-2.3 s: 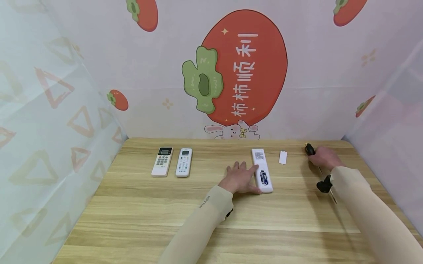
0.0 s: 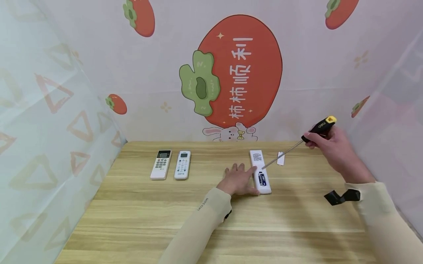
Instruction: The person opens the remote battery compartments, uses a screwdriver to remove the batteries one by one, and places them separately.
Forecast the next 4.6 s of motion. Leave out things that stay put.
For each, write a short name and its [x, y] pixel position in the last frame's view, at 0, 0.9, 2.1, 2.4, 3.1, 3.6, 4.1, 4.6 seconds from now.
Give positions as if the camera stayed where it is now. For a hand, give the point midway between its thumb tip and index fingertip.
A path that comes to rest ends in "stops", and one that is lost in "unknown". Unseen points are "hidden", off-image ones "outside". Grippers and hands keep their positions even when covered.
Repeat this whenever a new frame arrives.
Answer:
black and yellow screwdriver: [302, 142] [297, 140] [300, 137] [298, 137] [295, 136] [296, 136] [297, 139] [300, 141]

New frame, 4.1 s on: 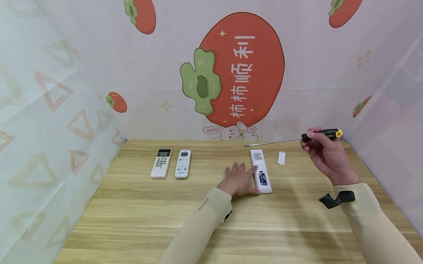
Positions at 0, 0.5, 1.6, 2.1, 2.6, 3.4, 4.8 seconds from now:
black and yellow screwdriver: [299, 139] [302, 141] [293, 157] [289, 160] [280, 161] [274, 159] [270, 180]
right hand: [307, 135] [309, 135] [292, 148] [286, 152] [275, 155] [266, 156] [262, 184]

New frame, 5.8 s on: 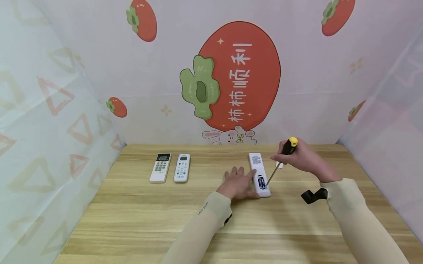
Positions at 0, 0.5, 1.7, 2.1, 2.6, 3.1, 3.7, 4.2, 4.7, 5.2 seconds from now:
black and yellow screwdriver: [280, 163] [278, 164] [284, 166] [283, 171] [282, 163] [269, 161] [271, 170] stops
right hand: [273, 161] [271, 162] [277, 163] [276, 170] [276, 160] [261, 161] [263, 169] [263, 170] stops

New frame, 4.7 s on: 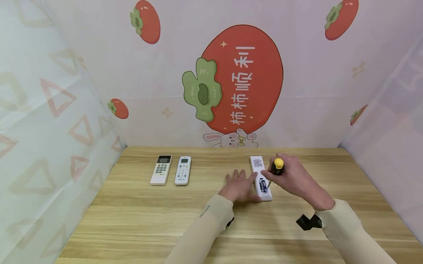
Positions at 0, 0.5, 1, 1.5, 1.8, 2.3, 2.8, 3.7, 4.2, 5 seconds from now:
black and yellow screwdriver: [274, 175] [273, 175] [273, 175] [273, 175] [272, 176] [273, 173] [273, 168] [272, 166] [273, 174] [272, 166]
right hand: [264, 174] [264, 175] [265, 175] [265, 176] [265, 176] [266, 172] [264, 166] [263, 164] [267, 173] [264, 166]

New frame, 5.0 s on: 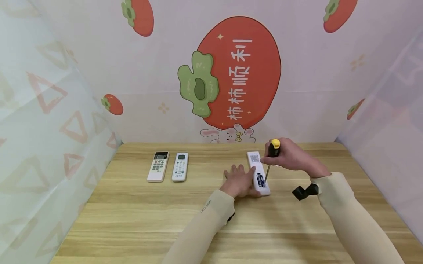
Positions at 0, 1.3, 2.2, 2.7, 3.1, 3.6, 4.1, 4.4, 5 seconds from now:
black and yellow screwdriver: [270, 162] [275, 165] [275, 156] [274, 156] [272, 156] [271, 156] [268, 152] stops
right hand: [262, 162] [267, 163] [268, 152] [266, 153] [265, 155] [263, 157] [261, 152] [261, 148] [259, 151]

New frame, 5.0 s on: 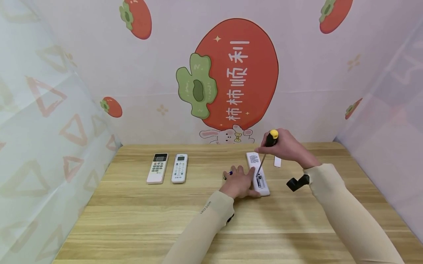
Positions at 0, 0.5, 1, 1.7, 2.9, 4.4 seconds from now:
black and yellow screwdriver: [266, 152] [267, 152] [268, 151] [271, 147] [271, 146] [297, 144]
right hand: [257, 151] [259, 150] [261, 147] [265, 142] [264, 139] [293, 136]

